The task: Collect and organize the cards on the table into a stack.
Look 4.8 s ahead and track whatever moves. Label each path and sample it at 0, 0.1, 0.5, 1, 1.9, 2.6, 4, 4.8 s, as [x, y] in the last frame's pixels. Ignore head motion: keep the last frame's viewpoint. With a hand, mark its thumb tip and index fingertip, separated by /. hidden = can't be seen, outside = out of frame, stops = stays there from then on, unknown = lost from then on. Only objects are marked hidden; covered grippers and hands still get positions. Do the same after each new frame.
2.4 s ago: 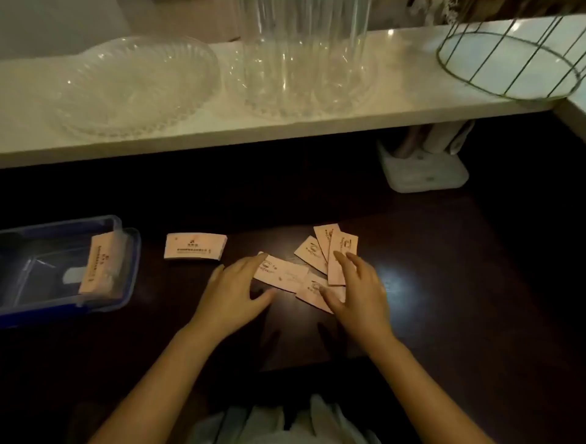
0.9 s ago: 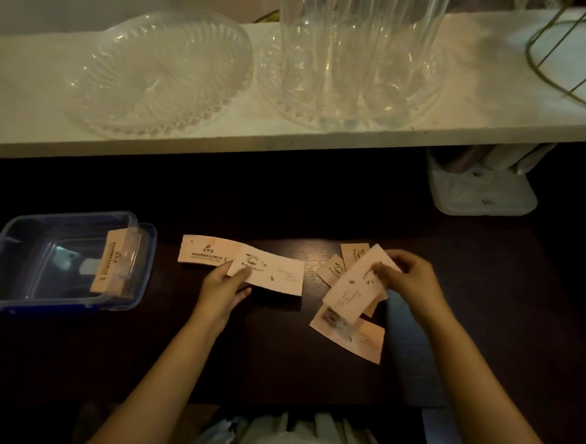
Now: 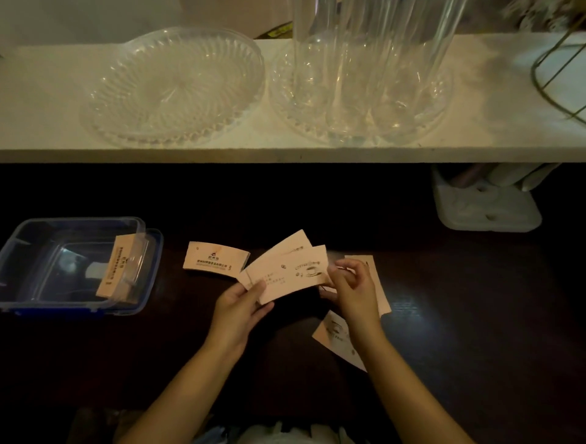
pink printed card: [275, 254] [263, 258] [265, 279] [260, 283] [268, 286] [247, 289] [209, 293] [237, 291]
pink printed card: [288, 274] [274, 277] [276, 296] [272, 299] [281, 291] [262, 290] [220, 294] [253, 292]
pink printed card: [341, 339] [341, 339] [336, 337] [337, 334] [291, 318] [271, 318] [230, 301] [260, 304]
pink printed card: [370, 280] [370, 280] [370, 280] [370, 280] [370, 280] [342, 312] [244, 326] [269, 312]
pink printed card: [338, 295] [338, 295] [338, 295] [338, 295] [338, 295] [338, 295] [318, 328] [276, 340]
left hand: [261, 282]/[263, 273] [250, 285]/[250, 273] [252, 303]/[254, 291] [248, 306]/[249, 295] [262, 318]/[263, 305] [245, 321]/[245, 307] [214, 325]/[210, 310] [242, 330]/[238, 310]
right hand: [327, 268]/[334, 265] [348, 293]/[353, 282] [336, 343]/[315, 306] [331, 346]/[336, 302] [319, 311]/[327, 319] [342, 315]/[350, 278] [317, 333]/[322, 277] [296, 323]/[308, 320]

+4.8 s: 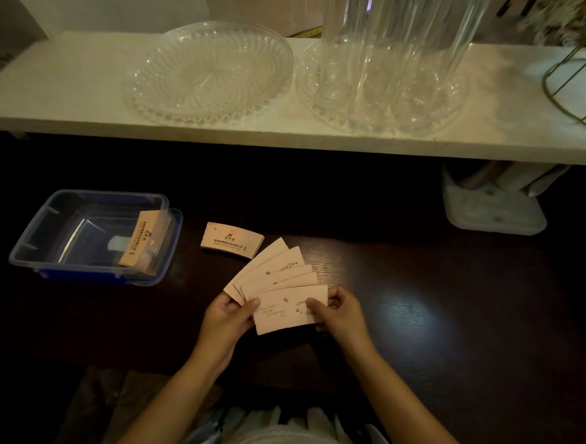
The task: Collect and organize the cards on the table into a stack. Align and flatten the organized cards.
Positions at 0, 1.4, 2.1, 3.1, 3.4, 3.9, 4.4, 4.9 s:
pink printed card: [255, 265] hidden hidden [256, 285] [255, 307] [278, 279] [266, 288] [239, 250]
pink printed card: [291, 308] hidden [275, 301] hidden hidden hidden hidden hidden
left hand: [257, 302]/[254, 283] [258, 300]/[271, 293] [253, 303]/[249, 284] [249, 269]/[268, 280] [251, 282]/[280, 291] [241, 286]/[244, 272] [237, 294]/[242, 269] [208, 244]/[205, 238]
right hand: [307, 300]/[318, 299] [307, 316]/[310, 282] [295, 305]/[290, 293] [283, 271]/[286, 244] [281, 280]/[270, 264] [304, 276]/[302, 266] [296, 288]/[290, 265] [264, 257]/[269, 246]

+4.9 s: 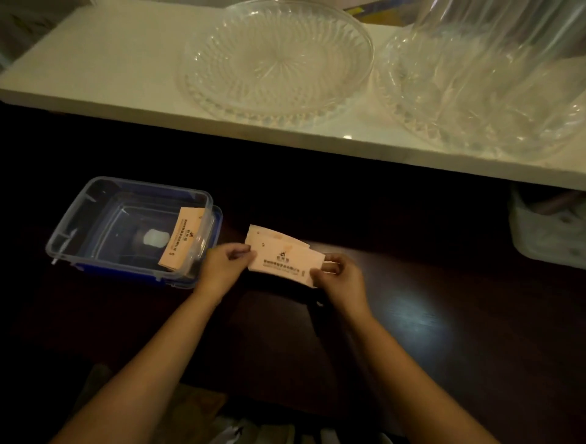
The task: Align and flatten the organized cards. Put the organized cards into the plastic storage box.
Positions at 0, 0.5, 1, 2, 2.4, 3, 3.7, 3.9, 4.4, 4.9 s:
pink printed card: [286, 262] [280, 246] [279, 253] [290, 270] [295, 278] [274, 258] [148, 217] [123, 212] [147, 229] [167, 236]
small stack of pink cards: [276, 241] [277, 255] [279, 258] [292, 272] [295, 264] [270, 261] [148, 219] [123, 214] [146, 230] [167, 237]
left hand: [254, 253]/[249, 244] [251, 234]/[248, 232] [249, 247]/[249, 240] [262, 261]/[275, 250] [277, 282]/[270, 241] [271, 269]/[263, 251] [139, 217]/[145, 209] [116, 212]/[119, 204] [141, 228]/[144, 222] [158, 232]/[164, 230]
right hand: [313, 272]/[319, 260] [300, 255]/[305, 253] [298, 263]/[307, 252] [310, 290]/[320, 254] [311, 283]/[324, 251] [275, 279]/[280, 268] [157, 229]/[160, 221] [131, 222]/[136, 215] [172, 254]/[181, 225] [175, 254]/[186, 226]

